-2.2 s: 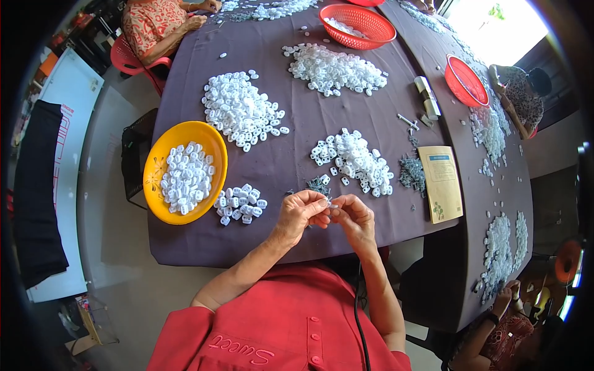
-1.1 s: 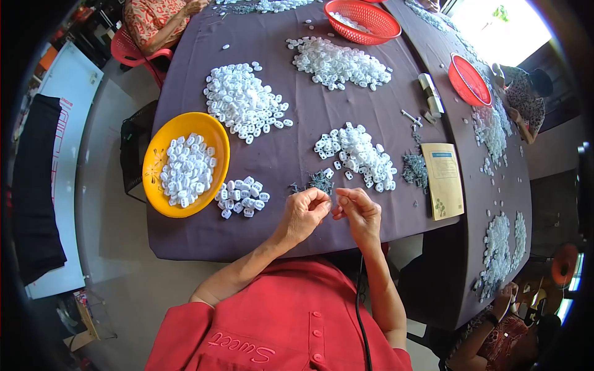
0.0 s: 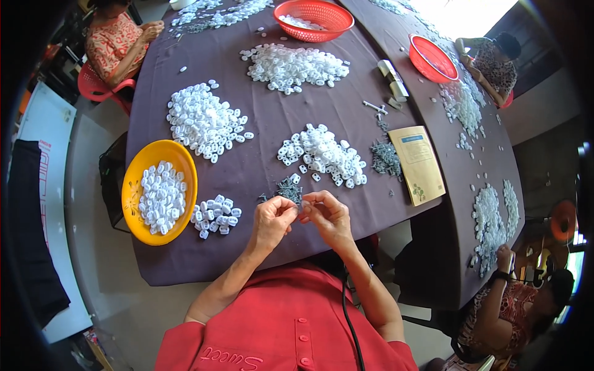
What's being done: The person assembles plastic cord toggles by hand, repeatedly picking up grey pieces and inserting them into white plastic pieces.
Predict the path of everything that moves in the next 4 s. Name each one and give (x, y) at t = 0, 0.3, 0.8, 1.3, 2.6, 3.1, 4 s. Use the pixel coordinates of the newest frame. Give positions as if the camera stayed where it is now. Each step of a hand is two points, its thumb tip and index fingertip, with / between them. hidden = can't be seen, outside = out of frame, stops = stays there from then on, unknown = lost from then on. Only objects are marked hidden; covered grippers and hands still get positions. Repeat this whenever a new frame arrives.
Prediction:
right hand: (307, 205)/(305, 199) (309, 205)/(306, 196) (311, 203)/(306, 195) (307, 206)/(304, 198) (298, 214)/(297, 198) (300, 213)/(303, 204) (303, 217)/(302, 208)

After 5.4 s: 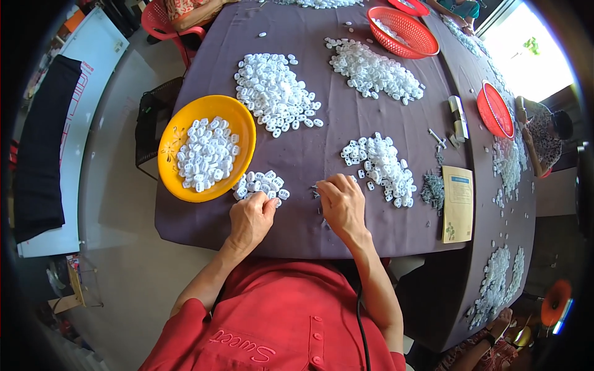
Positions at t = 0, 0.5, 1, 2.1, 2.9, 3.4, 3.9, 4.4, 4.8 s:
small grey plastic insert: hidden hidden (337, 196) hidden (358, 202) (351, 206) (351, 210) (351, 210) (345, 214)
left hand: (276, 201)/(266, 206) (308, 208)/(302, 208) (334, 197)/(336, 195) (360, 183)/(352, 181) (354, 204)/(352, 203) (349, 205)/(348, 204) (350, 210)/(350, 209) (350, 208)/(351, 208) (342, 214)/(343, 213)
right hand: (323, 191)/(322, 186) (319, 186)/(319, 185) (343, 201)/(343, 197) (378, 204)/(379, 199) (366, 207)/(365, 204) (354, 210)/(354, 204) (354, 213)/(355, 208) (355, 213)/(358, 203) (349, 218)/(351, 206)

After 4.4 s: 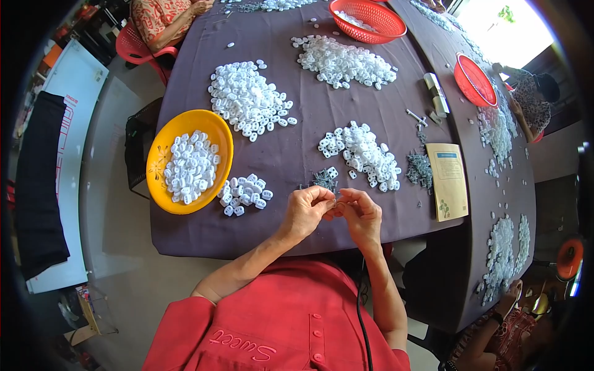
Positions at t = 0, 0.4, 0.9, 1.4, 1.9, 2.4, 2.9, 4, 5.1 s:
small grey plastic insert: (336, 201) (330, 206) (316, 207) (319, 204) (339, 194) (340, 192) (337, 196) hidden hidden
white plastic toggle piece: hidden hidden hidden hidden (352, 185) (348, 189) (342, 199) stops
left hand: (333, 199)/(335, 199) (327, 206)/(329, 205) (315, 206)/(316, 200) (318, 203)/(319, 201) (338, 194)/(338, 192) stops
right hand: (341, 204)/(341, 193) (335, 209)/(335, 197) (360, 183)/(361, 178) (356, 167)/(359, 162) (354, 187)/(353, 179) (350, 194)/(350, 183) (342, 202)/(339, 192) (342, 197)/(343, 188) (337, 202)/(341, 187)

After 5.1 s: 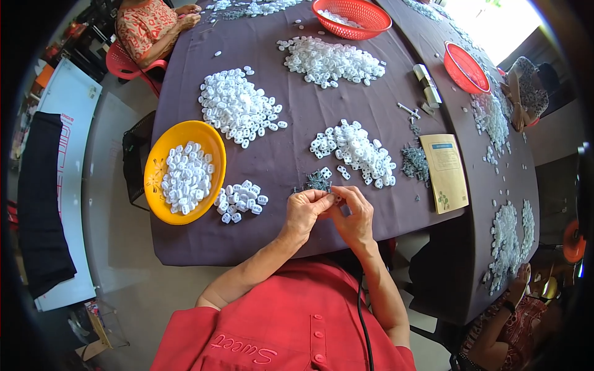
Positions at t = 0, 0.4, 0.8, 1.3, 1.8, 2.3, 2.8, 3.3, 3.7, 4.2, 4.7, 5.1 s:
white plastic toggle piece: (335, 198) (333, 200) (331, 201) (328, 204) (328, 203) (328, 202) (330, 205) (327, 208) (327, 207) (326, 206) (324, 207) (320, 209)
left hand: (330, 193)/(333, 196) (327, 194)/(333, 198) (328, 196)/(332, 199) (326, 198)/(330, 203) (327, 201)/(330, 205) (322, 195)/(327, 199) (323, 197)/(328, 203) (322, 202)/(326, 205) (325, 205)/(328, 208) (320, 201)/(324, 204) (317, 199)/(322, 206) (314, 201)/(319, 207)
right hand: (332, 202)/(334, 187) (329, 205)/(331, 189) (332, 204)/(332, 190) (329, 208)/(330, 197) (331, 208)/(329, 197) (326, 207)/(328, 190) (326, 210)/(328, 195) (325, 211)/(326, 198) (327, 211)/(328, 201) (324, 213)/(324, 196) (324, 213)/(322, 197) (319, 214)/(320, 201)

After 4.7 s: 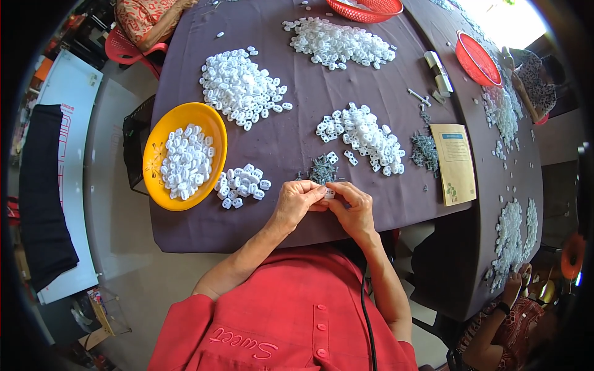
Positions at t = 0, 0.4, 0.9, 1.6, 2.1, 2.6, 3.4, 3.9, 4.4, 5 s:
white plastic toggle piece: (329, 194) (325, 196) (270, 195) hidden hidden hidden hidden hidden hidden hidden
left hand: (323, 185)/(328, 192) (319, 188)/(324, 193) (263, 189)/(267, 197) (275, 190)/(270, 180) (304, 193)/(305, 186) (328, 189)/(326, 192) (346, 156)/(346, 151) (349, 164)/(348, 163) (348, 178)/(347, 180) (345, 178)/(347, 182)
right hand: (330, 199)/(328, 183) (325, 201)/(326, 187) (335, 193)/(333, 188) (321, 210)/(323, 206) (327, 198)/(328, 197) (333, 191)/(334, 191) (354, 180)/(352, 175) stops

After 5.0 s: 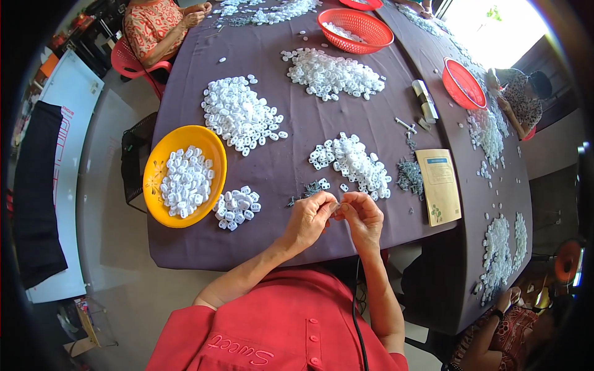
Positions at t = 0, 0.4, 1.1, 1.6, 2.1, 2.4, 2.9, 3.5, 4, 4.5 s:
small grey plastic insert: (337, 207) (337, 208) (334, 206) (319, 219) (312, 221) (311, 221) (312, 220) (312, 222) (313, 220) (317, 217)
white plastic toggle piece: hidden hidden hidden hidden hidden hidden hidden (369, 208) (362, 201) (336, 208)
left hand: (335, 202)/(337, 206) (335, 207)/(334, 209) (332, 206)/(334, 210) (316, 220)/(319, 221) (310, 220)/(311, 222) (309, 218)/(310, 220) (310, 218)/(311, 220) (309, 218)/(311, 220) (311, 218)/(311, 221) (313, 215)/(314, 216)
right hand: (344, 204)/(344, 198) (343, 207)/(345, 199) (341, 209)/(341, 195) (326, 221)/(325, 207) (376, 193)/(376, 187) (369, 188)/(369, 181) (374, 201)/(376, 191) (369, 210)/(367, 204) (366, 204)/(366, 199) (340, 209)/(336, 203)

